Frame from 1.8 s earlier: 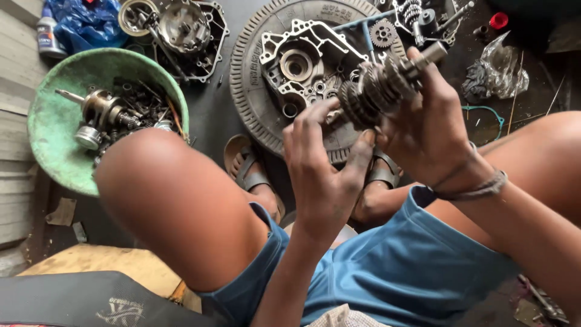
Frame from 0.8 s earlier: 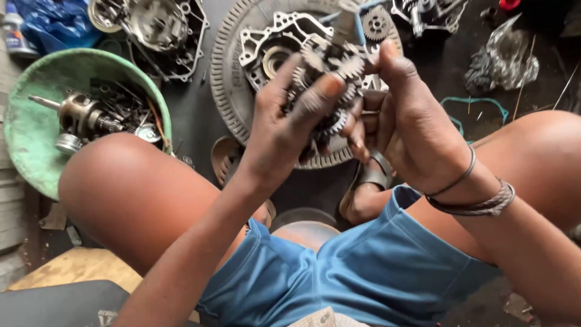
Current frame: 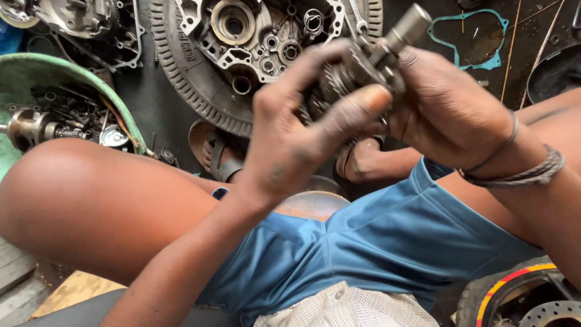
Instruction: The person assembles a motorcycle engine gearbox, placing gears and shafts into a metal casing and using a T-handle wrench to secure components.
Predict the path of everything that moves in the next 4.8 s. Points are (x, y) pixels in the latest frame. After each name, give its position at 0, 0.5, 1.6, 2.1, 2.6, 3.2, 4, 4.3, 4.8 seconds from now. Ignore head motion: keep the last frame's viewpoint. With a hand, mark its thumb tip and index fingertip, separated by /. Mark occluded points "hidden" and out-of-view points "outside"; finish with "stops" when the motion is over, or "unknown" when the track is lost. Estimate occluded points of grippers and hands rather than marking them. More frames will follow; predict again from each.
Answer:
transmission shaft with gear cluster: (361, 77) (399, 114) hidden hidden hidden (284, 138) hidden outside outside
left hand: (372, 103)/(359, 58) (422, 147)/(376, 78) (437, 114)/(392, 60) unknown
right hand: (393, 48)/(359, 70) (397, 131)/(380, 94) (351, 64)/(293, 63) unknown

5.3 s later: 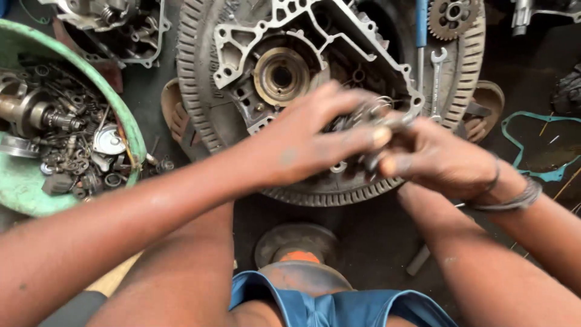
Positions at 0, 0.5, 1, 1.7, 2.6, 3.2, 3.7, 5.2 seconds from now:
transmission shaft with gear cluster: (372, 127) (322, 175) (352, 138) outside (504, 51) (504, 56) (506, 53) hidden
left hand: (374, 148)/(375, 116) (326, 213)/(348, 159) (331, 177)/(358, 103) (285, 141)/(297, 106) (290, 110)/(300, 97) (302, 121)/(309, 109) (295, 122)/(308, 118) (300, 156)/(309, 128)
right hand: (381, 168)/(354, 137) (343, 209)/(322, 155) (341, 164)/(323, 116) outside (495, 57)/(520, 38) (483, 66)/(516, 44) (486, 55)/(516, 44) (499, 1)/outside

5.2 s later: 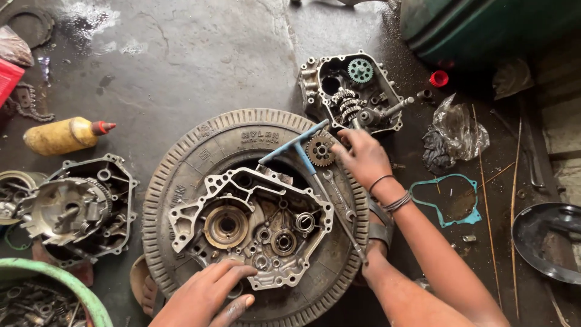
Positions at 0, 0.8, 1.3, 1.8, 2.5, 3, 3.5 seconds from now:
grooved gear shift drum: (365, 119) hidden hidden (431, 128) (418, 167) (357, 194) (277, 237)
left hand: (250, 300)/(252, 272) (241, 274)/(250, 261) (248, 272)/(251, 263) (252, 306)/(254, 276) (254, 307)/(256, 275) (251, 300)/(252, 276) (252, 255)/(250, 224)
right hand: (336, 147)/(343, 133) (369, 120)/(366, 97) (370, 119)/(364, 108) (437, 132)/(442, 116) (436, 143)/(413, 143) (362, 173)/(339, 176) (296, 244)/(278, 222)

